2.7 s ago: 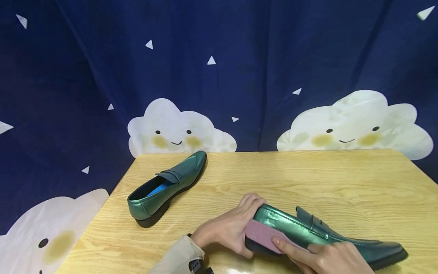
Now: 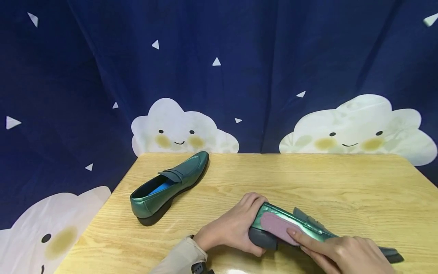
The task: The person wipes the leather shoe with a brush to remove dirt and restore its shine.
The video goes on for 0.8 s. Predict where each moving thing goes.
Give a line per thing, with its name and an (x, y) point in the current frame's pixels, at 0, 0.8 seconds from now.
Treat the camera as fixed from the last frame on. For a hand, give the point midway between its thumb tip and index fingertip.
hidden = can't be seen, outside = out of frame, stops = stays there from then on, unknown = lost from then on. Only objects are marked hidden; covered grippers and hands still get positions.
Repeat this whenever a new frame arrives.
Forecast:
pink shoe brush: (287, 230) (296, 219)
right hand: (299, 242) (307, 235)

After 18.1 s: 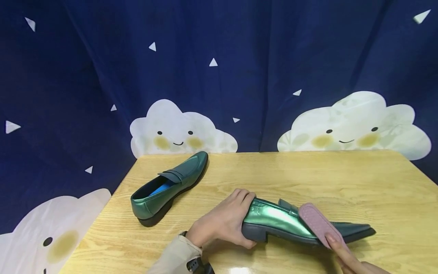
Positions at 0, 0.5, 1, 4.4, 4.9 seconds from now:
green leather loafer: (301, 224) (309, 229) (310, 225) stops
left hand: (258, 218) (270, 224) stops

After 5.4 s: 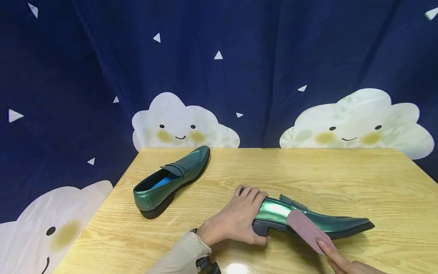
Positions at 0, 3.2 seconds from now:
pink shoe brush: (312, 234) (335, 219)
right hand: (322, 261) (345, 249)

